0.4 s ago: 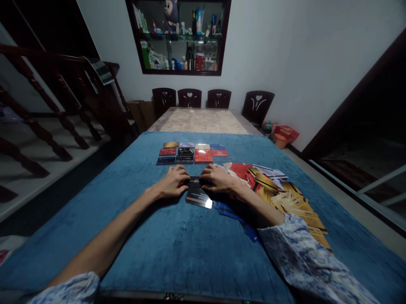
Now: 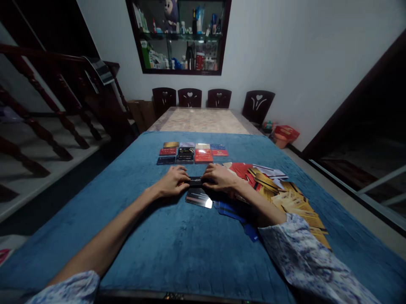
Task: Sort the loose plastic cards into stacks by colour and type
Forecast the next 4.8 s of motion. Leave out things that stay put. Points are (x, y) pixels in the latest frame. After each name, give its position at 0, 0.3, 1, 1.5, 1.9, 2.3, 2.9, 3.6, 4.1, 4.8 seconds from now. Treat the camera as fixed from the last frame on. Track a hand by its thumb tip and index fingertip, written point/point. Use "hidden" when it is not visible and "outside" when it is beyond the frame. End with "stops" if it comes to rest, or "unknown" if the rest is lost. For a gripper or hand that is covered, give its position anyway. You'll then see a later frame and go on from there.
black cards with white print: (195, 181) (196, 180) (194, 176) (195, 174) (195, 173) (195, 171) (195, 168) (192, 166) (186, 158) (185, 157)
left hand: (188, 185)/(191, 184) (188, 181)/(190, 183) (183, 175)/(189, 175) (184, 172)/(191, 171) (183, 172)/(191, 167) (182, 173)/(191, 165) (186, 172)/(192, 162) (182, 172)/(187, 160) (178, 164)/(182, 154) (177, 164)/(181, 155)
right hand: (204, 185)/(203, 183) (204, 180)/(204, 183) (203, 172)/(200, 172) (205, 171)/(200, 168) (206, 170)/(199, 167) (206, 174)/(198, 164) (206, 174)/(199, 161) (199, 172)/(195, 160) (194, 164)/(191, 154) (192, 164)/(189, 156)

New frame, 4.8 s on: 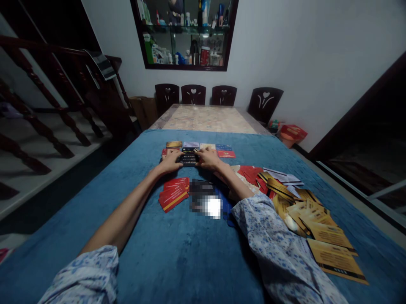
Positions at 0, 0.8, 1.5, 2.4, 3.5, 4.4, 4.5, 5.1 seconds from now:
red cards with gold stripe: (173, 197) (173, 197) (173, 197) (173, 197) (173, 190) (176, 182) stops
left hand: (181, 165)/(185, 155) (181, 165)/(185, 156) (181, 165)/(186, 158) (180, 159)/(183, 162) (176, 197)/(166, 193) (172, 191)/(176, 185) (172, 191)/(176, 186) (171, 191)/(173, 188)
right hand: (196, 165)/(193, 157) (195, 165)/(192, 158) (195, 165)/(192, 158) (194, 161)/(192, 161) (179, 200)/(177, 195) (180, 187)/(181, 184) stops

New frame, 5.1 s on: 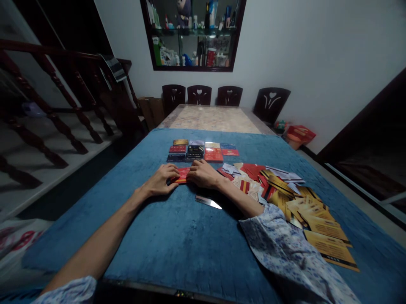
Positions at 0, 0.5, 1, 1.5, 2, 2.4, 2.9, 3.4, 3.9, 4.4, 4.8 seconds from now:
red cards with gold stripe: (182, 176) (182, 174) (181, 173) (182, 173) (182, 172) (182, 171) (181, 170) (183, 169) (185, 169) (192, 166) (204, 163)
left hand: (178, 183)/(180, 181) (178, 180)/(178, 182) (172, 174)/(176, 177) (172, 174)/(179, 169) (171, 176)/(178, 168) (171, 175)/(179, 166) (173, 176)/(178, 164) (175, 176)/(178, 164) (177, 176)/(181, 165) (185, 172)/(189, 162) (197, 168)/(200, 160)
right hand: (186, 180)/(188, 179) (187, 180)/(189, 179) (190, 173)/(189, 175) (192, 171)/(186, 167) (193, 172)/(186, 166) (192, 172)/(184, 164) (192, 174)/(186, 162) (191, 176)/(189, 163) (194, 175)/(191, 163) (204, 171)/(200, 163) (215, 167)/(212, 163)

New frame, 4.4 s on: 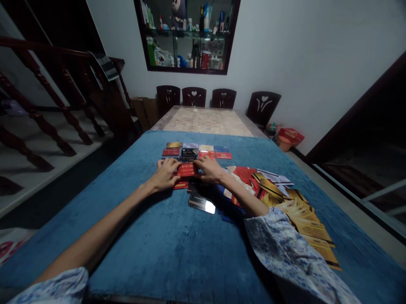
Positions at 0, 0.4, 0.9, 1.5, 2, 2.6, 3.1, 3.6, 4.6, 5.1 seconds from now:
red cards with gold stripe: (186, 170) (197, 165) (206, 157) (206, 156) (207, 156) (208, 156) (209, 155) (210, 155) (214, 156) (214, 156)
left hand: (178, 176)/(183, 166) (190, 172)/(194, 163) (199, 165)/(202, 157) (200, 165)/(202, 159) (199, 165)/(202, 160) (200, 164)/(204, 160) (200, 163)/(204, 161) (201, 163)/(203, 160) (200, 163)/(202, 160) (211, 164)/(215, 159)
right hand: (197, 175)/(194, 167) (208, 171)/(205, 167) (216, 164)/(212, 158) (214, 165)/(212, 158) (214, 165)/(212, 160) (215, 165)/(213, 161) (216, 164)/(214, 162) (216, 162)/(213, 162) (226, 168)/(222, 163) (248, 172)/(242, 167)

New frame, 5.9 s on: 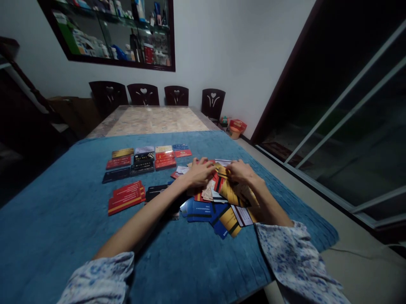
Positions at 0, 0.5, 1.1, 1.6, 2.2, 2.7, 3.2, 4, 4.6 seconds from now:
gold cards with black stripe: (221, 171) (219, 171) (212, 174) (209, 174) (208, 171) (207, 172) (207, 171) (204, 172) (199, 169)
left hand: (211, 176)/(217, 172) (214, 177)/(216, 175) (205, 178)/(204, 178) (200, 179)/(199, 180) (195, 171)/(203, 167) (195, 173)/(202, 168) (197, 176)/(200, 169) (197, 176)/(198, 172) (192, 175)/(192, 171)
right hand: (228, 175)/(226, 175) (220, 173)/(218, 172) (215, 178)/(212, 175) (212, 176)/(210, 175) (215, 167)/(209, 166) (214, 173)/(208, 165) (211, 176)/(207, 163) (210, 176)/(208, 166) (207, 175)/(205, 166)

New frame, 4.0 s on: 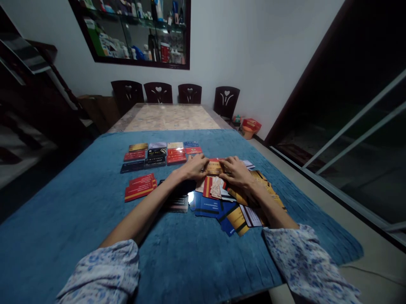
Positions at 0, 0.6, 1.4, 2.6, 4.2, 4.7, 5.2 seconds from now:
gold cards with black stripe: (214, 168) (209, 165) (183, 161) (146, 154) (140, 150) stops
left hand: (206, 173)/(207, 169) (201, 171)/(202, 168) (174, 166)/(177, 162) (138, 160)/(142, 155) (132, 155)/(136, 154) (132, 154)/(139, 150) (134, 152)/(139, 151)
right hand: (219, 174)/(217, 163) (216, 173)/(215, 164) (192, 167)/(192, 162) (156, 158)/(155, 153) (148, 152)/(148, 151) (146, 152)/(144, 149) (145, 152)/(143, 150)

